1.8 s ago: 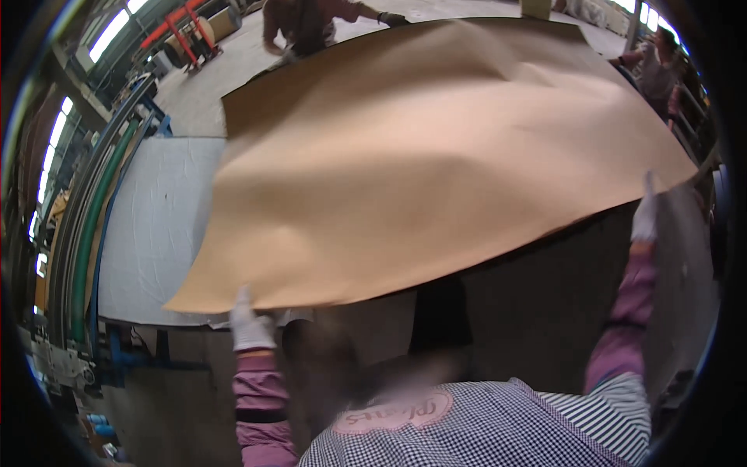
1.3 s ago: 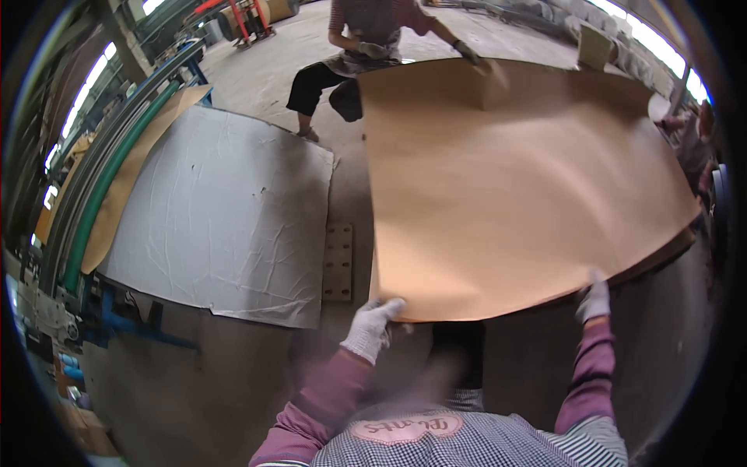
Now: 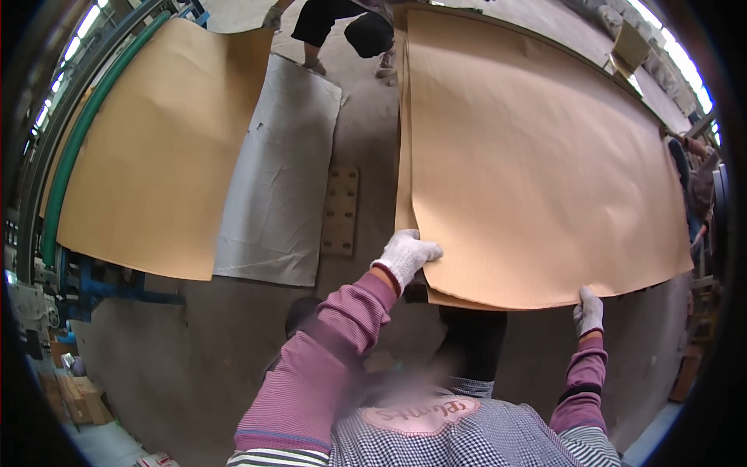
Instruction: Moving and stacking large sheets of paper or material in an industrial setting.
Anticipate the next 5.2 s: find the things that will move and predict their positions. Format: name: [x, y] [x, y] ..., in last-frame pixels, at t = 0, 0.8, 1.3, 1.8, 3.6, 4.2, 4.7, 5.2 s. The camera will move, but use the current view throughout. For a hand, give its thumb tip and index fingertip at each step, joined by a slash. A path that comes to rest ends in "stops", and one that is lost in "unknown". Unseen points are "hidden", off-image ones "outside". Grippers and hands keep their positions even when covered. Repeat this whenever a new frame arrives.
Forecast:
large brown paper sheet: [537, 175] [534, 153] [665, 275] [665, 275] hidden hidden hidden hidden
large brown paper sheet: [158, 152] [158, 152] [222, 56] [376, 127] [426, 125] [508, 146] [487, 137] [506, 161]
left hand: [438, 250]/[431, 246] [202, 312]/[228, 285] [115, 197]/[159, 171] [263, 299]/[289, 264] [324, 290]/[323, 276] [176, 262]/[177, 260] [173, 255]/[173, 251] [332, 311]/[327, 310]
right hand: [584, 287]/[584, 296] [574, 265]/[573, 279] [384, 410]/[380, 261] [480, 292]/[467, 305] [470, 315]/[453, 313] [541, 311]/[524, 321] [549, 302]/[553, 299] [587, 302]/[589, 294]

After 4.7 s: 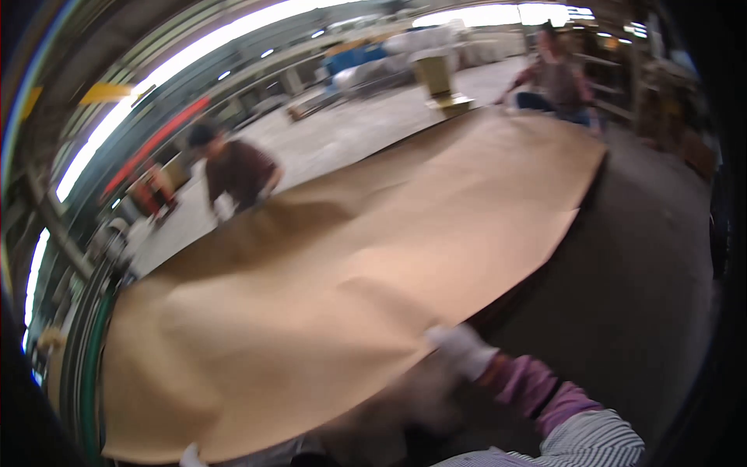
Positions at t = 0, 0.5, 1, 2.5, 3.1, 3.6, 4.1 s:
large brown paper sheet: [333, 286] [364, 286] [405, 272] [426, 255] stops
large brown paper sheet: hidden [102, 367] [102, 367] [102, 367] [157, 380] [179, 369] [166, 343]
left hand: [193, 444]/[194, 444] [313, 446]/[309, 446] [329, 416]/[333, 412] outside [176, 431]/[186, 430] [217, 440]/[222, 439] [184, 383]/[186, 377]
right hand: [426, 349]/[430, 344] [487, 313]/[492, 304] [512, 292]/[512, 288] [343, 401]/[330, 386] [361, 402]/[360, 388] [395, 407]/[392, 404] [306, 408]/[310, 405]

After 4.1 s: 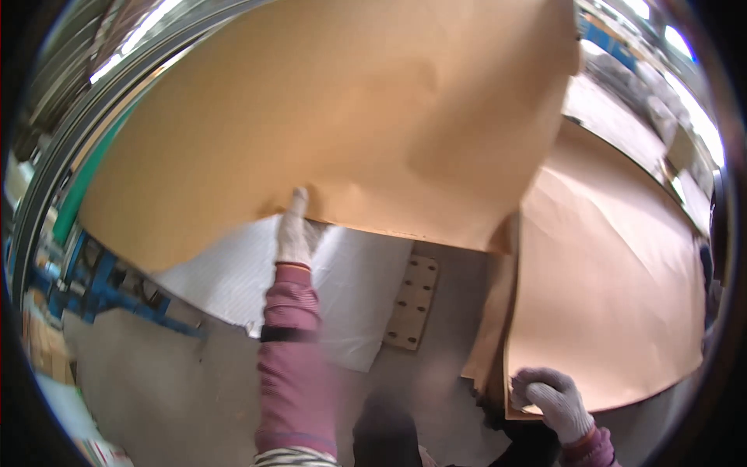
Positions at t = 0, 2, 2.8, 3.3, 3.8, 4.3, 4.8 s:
large brown paper sheet: [338, 128] [497, 258] [613, 282] [633, 327] [633, 298] [610, 291] [591, 271]
left hand: [293, 199]/[302, 192] [368, 375]/[355, 352] [199, 260]/[206, 256] [328, 307]/[333, 302] [429, 332]/[438, 329] [482, 367]/[479, 373] [325, 330]/[312, 329]
right hand: [528, 392]/[517, 381] [617, 384]/[612, 395] [661, 353]/[656, 353] unknown

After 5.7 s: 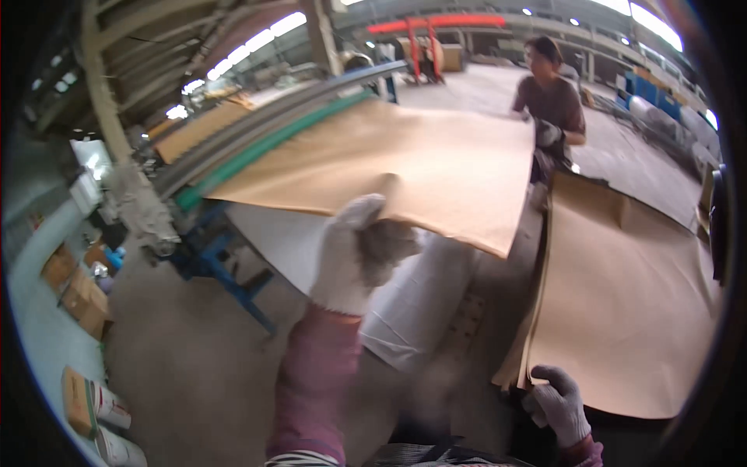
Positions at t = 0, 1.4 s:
large brown paper sheet: [397, 167] [484, 224]
left hand: [374, 212]/[391, 216] [472, 313]/[484, 312]
right hand: [540, 389]/[535, 379] [664, 372]/[649, 389]

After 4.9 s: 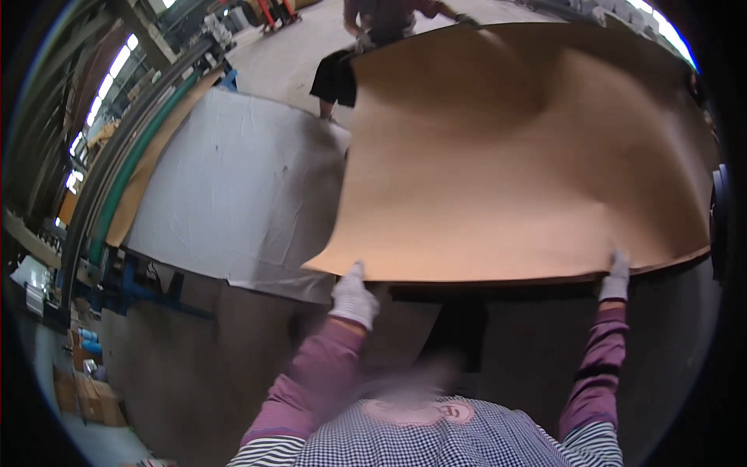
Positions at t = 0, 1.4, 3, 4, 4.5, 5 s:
large brown paper sheet: [514, 163] [403, 161] stops
large brown paper sheet: [152, 158] [168, 220] [225, 160] [313, 150] [242, 172] [329, 143]
left hand: [364, 258]/[368, 258] [221, 277]/[221, 280] [266, 273]/[271, 252] [268, 248]/[279, 252] [254, 268]/[277, 277] [216, 243]/[231, 259]
right hand: [613, 242]/[602, 241] [407, 268]/[403, 242] [431, 243]/[421, 252] [520, 267]/[498, 270] [419, 278]/[419, 292] [424, 281]/[439, 252]

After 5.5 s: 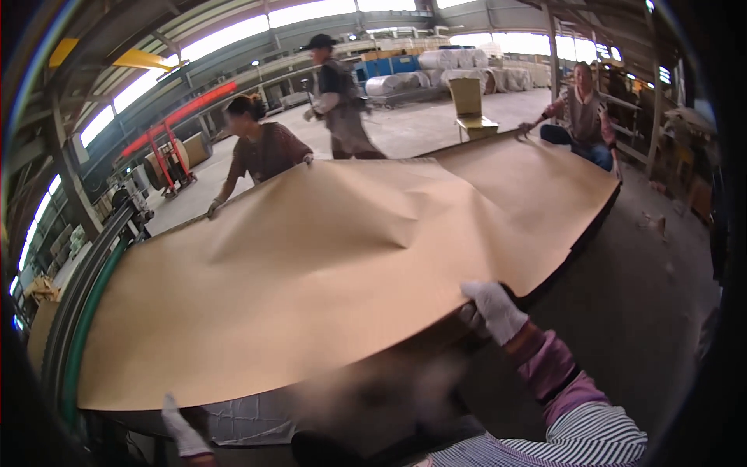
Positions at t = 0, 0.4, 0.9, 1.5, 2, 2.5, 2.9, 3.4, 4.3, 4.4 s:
large brown paper sheet: [292, 280] [320, 238] [401, 272] [422, 260] [438, 247] [415, 251] stops
large brown paper sheet: hidden hidden hidden [137, 301] [137, 301] [137, 301] [126, 372] [100, 309] [179, 334] [188, 330]
left hand: [167, 393]/[177, 390] [203, 325]/[210, 324] [180, 398]/[183, 395] [367, 366]/[369, 363] [384, 371]/[394, 378] [234, 457]/[228, 459] [207, 428]/[211, 425] [104, 327]/[121, 324] [328, 383]/[350, 389] [274, 398]/[289, 393]
right hand: [465, 283]/[465, 297] [491, 181]/[487, 189] [570, 157]/[566, 149] [531, 275]/[530, 273] [528, 275]/[528, 276] unknown

